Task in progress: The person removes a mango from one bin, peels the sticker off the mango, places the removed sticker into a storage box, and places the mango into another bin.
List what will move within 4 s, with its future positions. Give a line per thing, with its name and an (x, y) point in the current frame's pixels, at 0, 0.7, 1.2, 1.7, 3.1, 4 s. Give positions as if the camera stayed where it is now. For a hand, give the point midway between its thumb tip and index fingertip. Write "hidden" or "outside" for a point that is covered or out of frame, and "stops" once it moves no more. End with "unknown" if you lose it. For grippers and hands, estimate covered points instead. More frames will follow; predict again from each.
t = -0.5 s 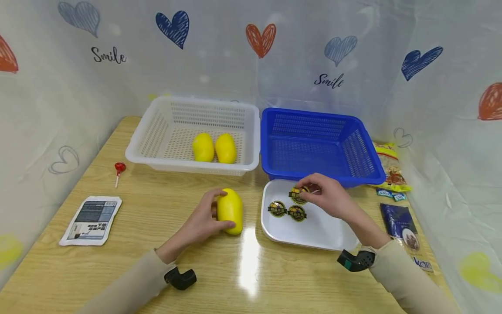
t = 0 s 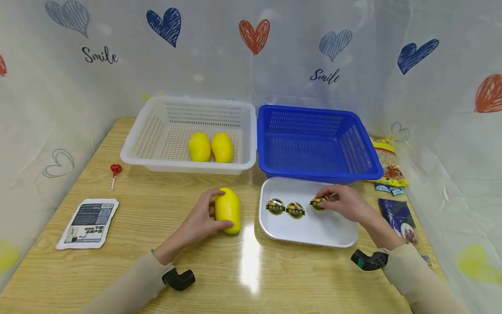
round black and gold sticker: (319, 203) (317, 210) stops
left hand: (226, 208) (227, 208) (227, 208) (227, 208) (205, 195) (134, 142)
right hand: (316, 201) (312, 209) (312, 211) (314, 213) (230, 212) (220, 210)

